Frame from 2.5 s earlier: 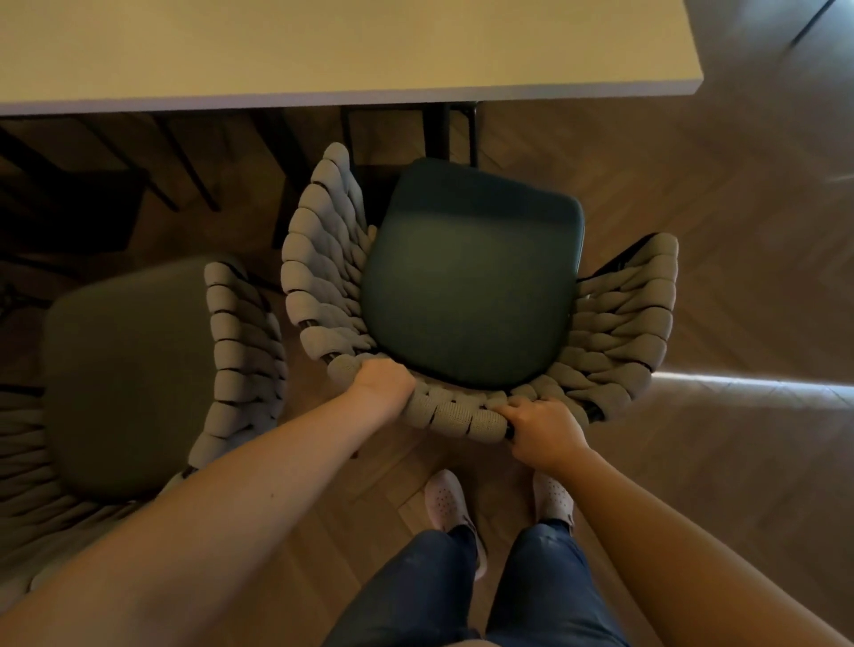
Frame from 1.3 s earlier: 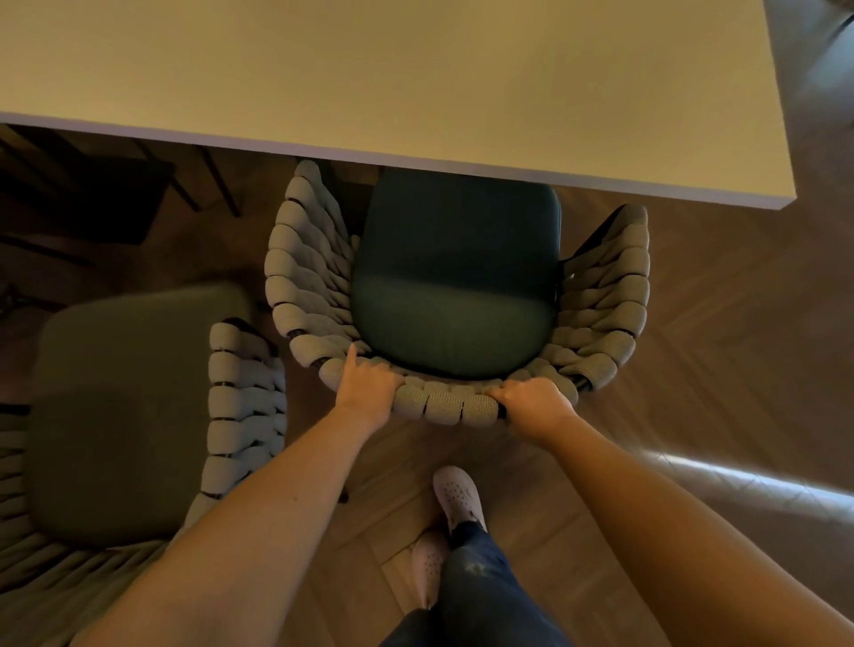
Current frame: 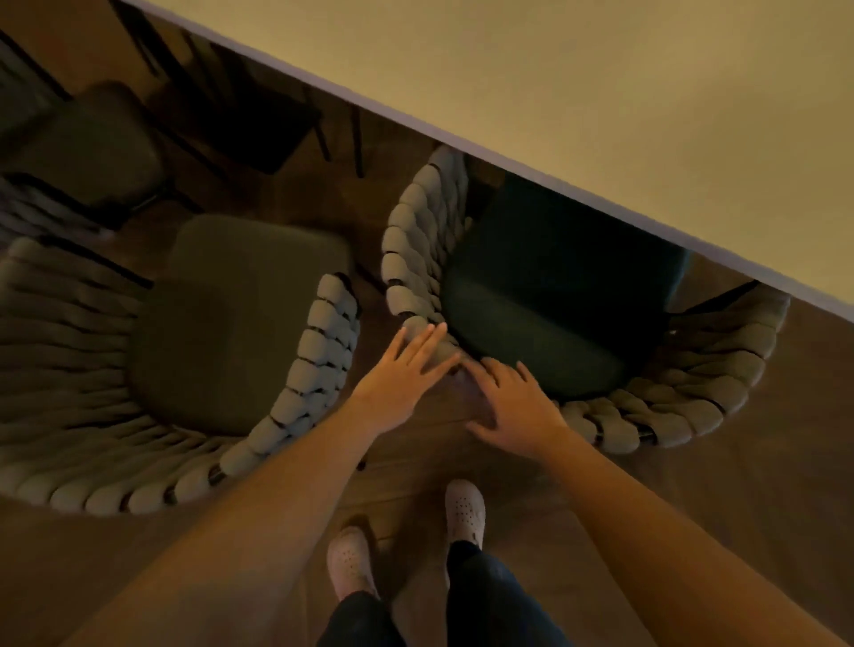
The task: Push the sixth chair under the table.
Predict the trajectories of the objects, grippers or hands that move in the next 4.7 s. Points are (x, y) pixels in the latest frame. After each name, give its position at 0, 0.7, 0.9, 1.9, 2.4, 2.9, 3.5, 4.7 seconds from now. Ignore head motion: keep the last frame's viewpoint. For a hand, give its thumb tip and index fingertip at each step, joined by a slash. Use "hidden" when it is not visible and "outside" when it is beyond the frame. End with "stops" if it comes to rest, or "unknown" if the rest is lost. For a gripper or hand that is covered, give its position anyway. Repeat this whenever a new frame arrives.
woven chair with olive seat: (213, 354) (198, 352) (204, 351) (229, 286) (237, 261) (232, 263) (232, 265) (271, 232)
left hand: (417, 389)/(460, 346) (97, 507)/(128, 449) (37, 480)/(80, 447) (89, 374)/(123, 367) (109, 360)/(135, 342) (80, 297)/(87, 286) (58, 255)/(32, 259) (113, 207)/(91, 198)
right hand: (463, 419)/(465, 352) (177, 506)/(167, 436) (151, 514)/(155, 468) (193, 401)/(198, 384) (192, 376)/(209, 358) (208, 322)/(230, 305) (253, 330)/(285, 344) (256, 290)/(306, 286)

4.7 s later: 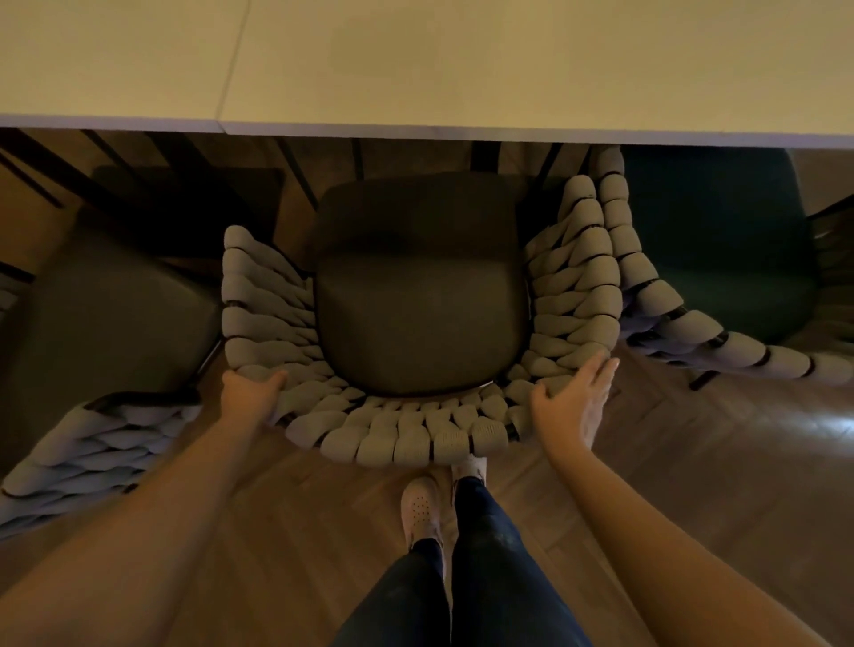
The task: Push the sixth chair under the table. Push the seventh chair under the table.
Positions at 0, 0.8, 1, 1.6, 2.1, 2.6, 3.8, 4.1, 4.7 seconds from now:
woven chair with olive seat: (422, 313) (423, 306) (424, 292) (430, 257) (431, 252) (423, 238) stops
woven chair with olive seat: (93, 367) (93, 367) (93, 367) (93, 367) (93, 367) (93, 367) (66, 370) (77, 370) (91, 365)
left hand: (285, 371)/(238, 374) (387, 454)/(402, 431) (372, 427)/(393, 404) (348, 350)/(374, 334) (333, 331)/(354, 311) (265, 420)/(260, 366) outside outside outside
right hand: (540, 383)/(603, 353) (496, 424)/(502, 416) (487, 413)/(500, 412) (459, 355)/(470, 351) (446, 345)/(450, 335) (328, 412)/(313, 360) outside outside outside

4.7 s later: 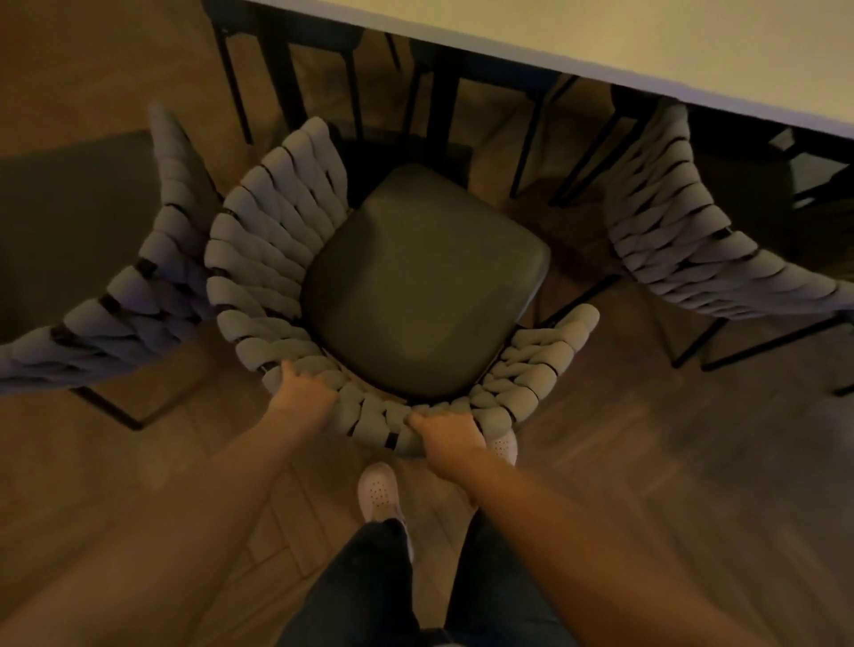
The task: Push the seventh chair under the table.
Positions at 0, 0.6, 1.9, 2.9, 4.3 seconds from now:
woven chair with olive seat: (407, 293) (452, 271) (465, 248) (460, 236) (482, 186)
left hand: (322, 402)/(331, 393) (454, 383)/(462, 361) (452, 306)/(456, 305) (426, 284)/(434, 286) (450, 221)/(463, 205)
right hand: (431, 443)/(413, 418) (559, 375)/(532, 358) (575, 316)/(557, 305) (552, 307)/(534, 295) (571, 230)/(553, 220)

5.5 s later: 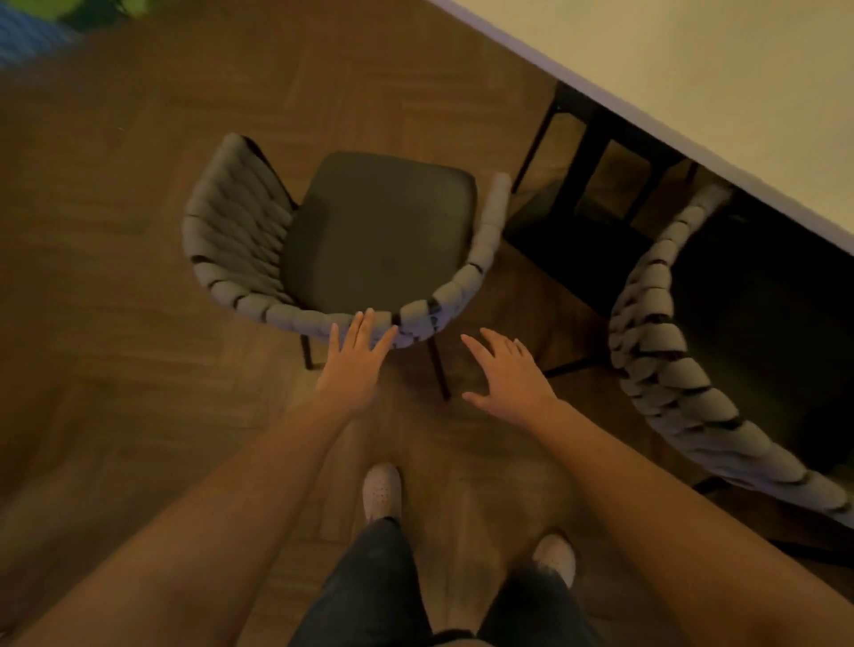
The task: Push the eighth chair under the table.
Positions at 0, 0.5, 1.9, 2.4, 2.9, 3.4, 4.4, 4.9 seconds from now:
woven chair with olive seat: (363, 243) (370, 249) (442, 256) (456, 248) (450, 244) (451, 250) (513, 213) (522, 206)
left hand: (375, 375)/(391, 319) (253, 341)/(280, 287) (298, 253)/(320, 261) (316, 242)/(344, 244) (324, 202)/(318, 159) (325, 186)/(298, 189) (407, 146)/(394, 155) (426, 121)/(408, 125)
right hand: (459, 391)/(465, 329) (362, 342)/(368, 289) (389, 310)/(393, 314) (404, 299)/(409, 296) (443, 283)/(498, 282) (468, 300)/(494, 325) (553, 242)/(580, 273) (564, 233)/(585, 259)

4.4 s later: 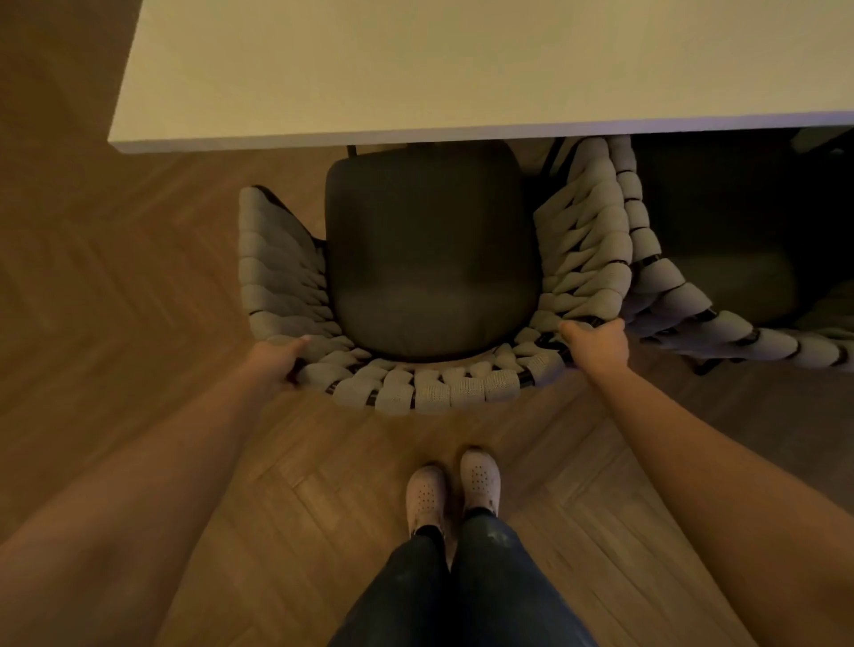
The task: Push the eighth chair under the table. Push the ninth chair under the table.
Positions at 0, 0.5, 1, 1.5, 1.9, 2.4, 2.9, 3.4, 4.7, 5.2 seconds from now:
woven chair with olive seat: (434, 273) (433, 258) (435, 262) (436, 258) (451, 266) (451, 266) hidden hidden hidden hidden
left hand: (309, 340)/(297, 353) (298, 291)/(275, 305) (288, 300)/(262, 311) (288, 286)/(247, 297) (229, 302)/(212, 299) (66, 228)/(66, 196) (16, 32)/(30, 12) outside outside outside
right hand: (566, 323)/(607, 324) (557, 297)/(591, 302) (547, 318)/(585, 323) (537, 306)/(587, 319) (275, 385)/(317, 396) (64, 226)/(87, 187) (53, 34)/outside outside outside outside

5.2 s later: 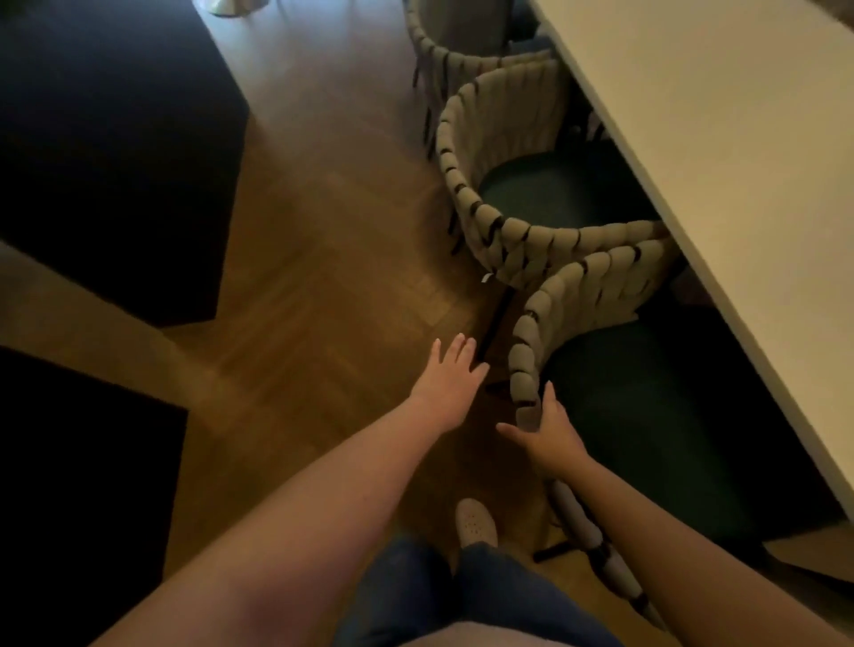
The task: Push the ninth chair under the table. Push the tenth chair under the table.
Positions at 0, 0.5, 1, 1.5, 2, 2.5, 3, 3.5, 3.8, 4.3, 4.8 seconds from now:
woven chair with dark green seat: (654, 420) (651, 440) (632, 445) (618, 480) (646, 479) (655, 486) (662, 489) (654, 490) (668, 501) (692, 537) (692, 537)
woven chair with dark green seat: (554, 180) (554, 180) (554, 180) (554, 180) (554, 180) (554, 180) (554, 180) (554, 180) (554, 180) (554, 180) (528, 150)
left hand: (454, 400)/(486, 355) (498, 348)/(547, 352) (495, 359)/(521, 374) (477, 401)/(498, 418) (523, 378)/(535, 394) (536, 389)/(552, 404) (545, 393)/(565, 412) (541, 387)/(562, 406) (521, 379)/(574, 389) (475, 256)/(521, 223) (439, 157)/(467, 158)
right hand: (496, 426)/(547, 377) (533, 451)/(552, 438) (514, 484)/(523, 468) (495, 529)/(501, 516) (523, 500)/(529, 488) (547, 514)/(550, 493) (569, 526)/(569, 504) (550, 513)/(558, 495) (533, 477)/(579, 477) (493, 285)/(540, 262) (454, 201)/(475, 192)

